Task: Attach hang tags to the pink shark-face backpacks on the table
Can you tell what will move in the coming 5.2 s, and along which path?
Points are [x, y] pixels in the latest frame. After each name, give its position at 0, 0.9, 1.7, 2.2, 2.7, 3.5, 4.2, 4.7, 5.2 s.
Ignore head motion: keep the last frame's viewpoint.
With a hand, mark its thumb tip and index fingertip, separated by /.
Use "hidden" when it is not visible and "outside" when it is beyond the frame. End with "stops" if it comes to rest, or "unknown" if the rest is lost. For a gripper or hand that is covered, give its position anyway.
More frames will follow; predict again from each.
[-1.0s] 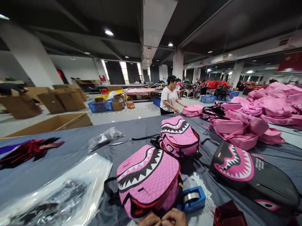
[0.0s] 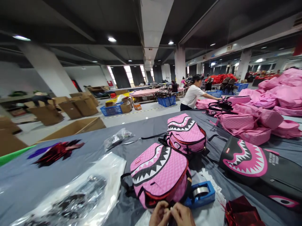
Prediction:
pink shark-face backpack: [159, 175] [159, 175] [161, 174] [163, 165] [99, 193] [101, 211] stops
shiny red hang tag: hidden hidden hidden hidden hidden hidden hidden [235, 212] [189, 179]

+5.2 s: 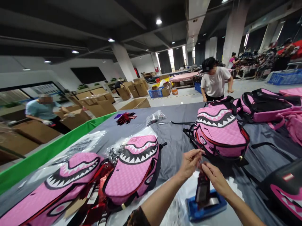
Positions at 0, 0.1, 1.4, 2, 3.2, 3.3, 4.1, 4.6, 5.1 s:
shiny red hang tag: [203, 188] [197, 172] [208, 166] [215, 165] [212, 162] stops
left hand: [201, 152]/[206, 152] [197, 145]/[201, 146] [215, 152]/[216, 152] [218, 149]/[220, 153] [216, 155]/[214, 159] [217, 155]/[215, 159] [217, 157]/[216, 159] [216, 155]/[215, 156] [217, 156]/[215, 156]
right hand: [203, 163]/[201, 167] [203, 157]/[200, 156] [207, 168]/[207, 169] [218, 154]/[218, 155] [217, 160]/[216, 161] [216, 159]/[217, 160] [216, 154]/[215, 163] stops

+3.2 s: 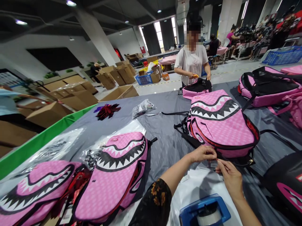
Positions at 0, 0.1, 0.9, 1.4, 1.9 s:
right hand: [218, 162]/[216, 161] [218, 161]/[217, 160] [217, 155]/[215, 162] stops

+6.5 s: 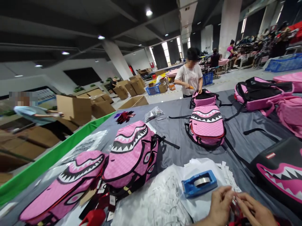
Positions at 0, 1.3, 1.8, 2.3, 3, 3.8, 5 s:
shiny red hang tag: [236, 215] [185, 151] [193, 152] [195, 149] [193, 147] [192, 150] [193, 150]
left hand: [233, 189]/[234, 192] [193, 142]/[197, 140] [198, 138]/[201, 140] [197, 140]/[200, 140] [195, 135]/[199, 139] [199, 141]/[199, 143] [199, 139]/[199, 142]

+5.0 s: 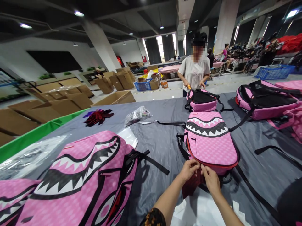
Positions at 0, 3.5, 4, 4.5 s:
pink shark-face backpack: [210, 141] outside outside outside
right hand: [202, 166]/[202, 174] outside outside outside

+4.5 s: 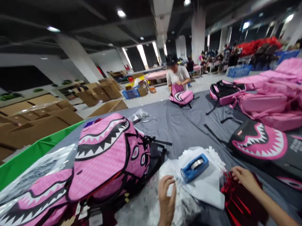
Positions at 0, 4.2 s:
pink shark-face backpack: [181, 95] [187, 123]
left hand: [171, 189]/[173, 186] [175, 134]/[170, 133]

